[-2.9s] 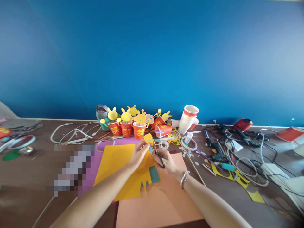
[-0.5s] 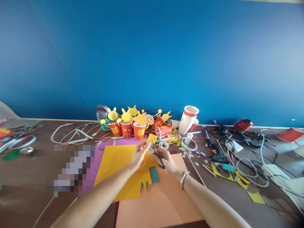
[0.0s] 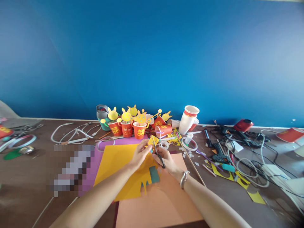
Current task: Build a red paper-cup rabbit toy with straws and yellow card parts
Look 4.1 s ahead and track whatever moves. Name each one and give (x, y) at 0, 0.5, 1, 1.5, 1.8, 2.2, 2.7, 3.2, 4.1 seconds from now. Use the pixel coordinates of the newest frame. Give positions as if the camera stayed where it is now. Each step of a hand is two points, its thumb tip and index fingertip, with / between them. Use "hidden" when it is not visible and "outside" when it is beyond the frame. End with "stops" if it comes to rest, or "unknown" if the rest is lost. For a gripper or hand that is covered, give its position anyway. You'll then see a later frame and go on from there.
small yellow card piece: (153, 141) (155, 141) (155, 143) (155, 144) (155, 144) (155, 145) (155, 146) stops

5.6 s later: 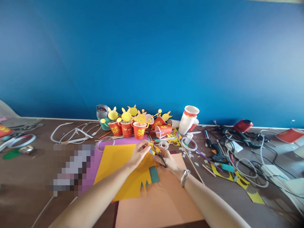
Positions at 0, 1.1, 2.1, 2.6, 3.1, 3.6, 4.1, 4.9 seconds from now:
black-handled scissors: (158, 155) (158, 154) (162, 151) (166, 148) (166, 149) (159, 154) stops
small yellow card piece: (154, 149) (152, 148) (153, 148) (158, 144) (158, 144) (149, 139) (151, 142) (151, 143)
right hand: (152, 158)/(150, 150) (152, 158)/(150, 152) (154, 154)/(154, 148) (160, 146)/(162, 142) (159, 147)/(161, 143) (152, 156)/(151, 151) (152, 155)/(152, 154) (152, 156)/(154, 156)

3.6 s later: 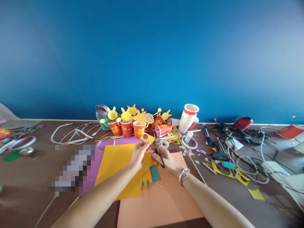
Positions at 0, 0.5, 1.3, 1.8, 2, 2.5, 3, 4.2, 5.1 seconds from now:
right hand: (152, 155)/(151, 151) (152, 155)/(153, 153) (153, 155)/(155, 155) (152, 155)/(155, 157) (153, 155)/(154, 157) (153, 155)/(154, 156) (153, 155)/(154, 157) (151, 156)/(155, 159) (150, 156)/(155, 160)

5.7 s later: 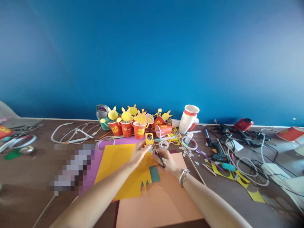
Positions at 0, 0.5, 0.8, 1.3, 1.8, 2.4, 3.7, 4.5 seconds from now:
left hand: (153, 144)/(154, 143) (154, 145)/(155, 144) (153, 145)/(154, 145) (152, 144)/(152, 146) (151, 143)/(149, 146) stops

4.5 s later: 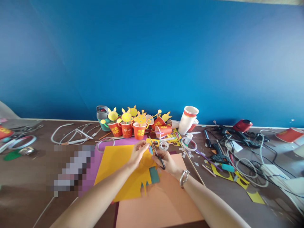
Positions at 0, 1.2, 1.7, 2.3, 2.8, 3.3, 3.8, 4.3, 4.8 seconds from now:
right hand: (151, 159)/(155, 161) (151, 159)/(153, 159) (151, 160)/(151, 150) (151, 159)/(151, 152) (151, 160)/(151, 153) (152, 159)/(150, 148) stops

